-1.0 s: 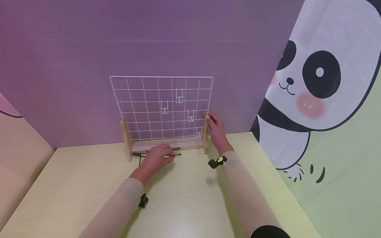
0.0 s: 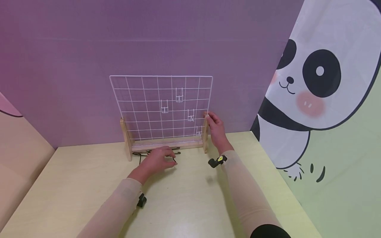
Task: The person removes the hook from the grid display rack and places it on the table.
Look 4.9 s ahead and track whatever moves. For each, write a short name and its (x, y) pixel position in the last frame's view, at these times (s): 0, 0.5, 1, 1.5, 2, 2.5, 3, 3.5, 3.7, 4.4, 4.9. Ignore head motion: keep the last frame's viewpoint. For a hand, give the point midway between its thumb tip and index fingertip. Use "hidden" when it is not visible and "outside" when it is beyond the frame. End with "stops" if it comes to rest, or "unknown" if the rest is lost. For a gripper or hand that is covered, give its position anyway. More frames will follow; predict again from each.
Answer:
left hand: (171, 160) (171, 161) (171, 162) (171, 161) (168, 155) (164, 150) (160, 137) (159, 123) (160, 117) (162, 113) (161, 113)

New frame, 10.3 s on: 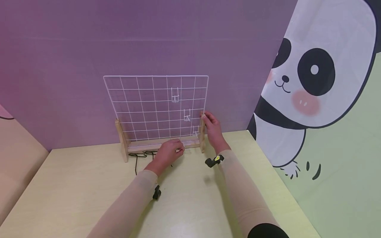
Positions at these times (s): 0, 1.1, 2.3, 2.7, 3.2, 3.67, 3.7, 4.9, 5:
left hand: (178, 150) (180, 153) (181, 155) (181, 155) (180, 151) (173, 128) (172, 125) (172, 102) (172, 101)

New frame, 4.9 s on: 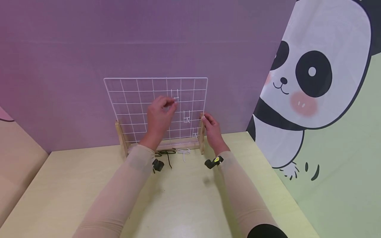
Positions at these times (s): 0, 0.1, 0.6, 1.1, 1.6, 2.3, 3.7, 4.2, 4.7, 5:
white metal hook: (175, 98) (175, 97) (171, 92) (166, 94) (163, 105) (156, 123) (145, 148) (144, 156) (145, 160) (146, 161)
left hand: (172, 103) (172, 102) (166, 96) (161, 98) (156, 109) (148, 125) (139, 150) (138, 157) (138, 160) (139, 161)

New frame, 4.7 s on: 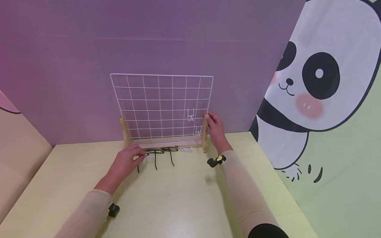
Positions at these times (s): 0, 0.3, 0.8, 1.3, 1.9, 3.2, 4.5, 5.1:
left hand: (142, 156) (143, 157) (142, 159) (144, 161) (144, 164) (153, 159) (189, 122) (189, 121)

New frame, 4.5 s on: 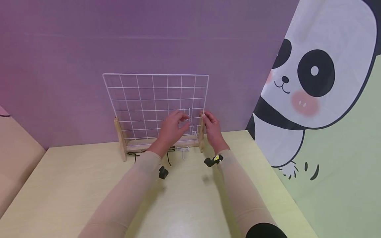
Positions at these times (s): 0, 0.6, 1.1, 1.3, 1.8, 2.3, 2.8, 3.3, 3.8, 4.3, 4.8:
white metal hook: (187, 115) (187, 115) (188, 111) (188, 111) (183, 116) (177, 123) (173, 127) (166, 132) (161, 136) (160, 142) (159, 147)
left hand: (185, 121) (186, 120) (185, 116) (184, 116) (179, 120) (172, 125) (166, 131) (159, 135) (154, 139) (153, 143) (152, 147)

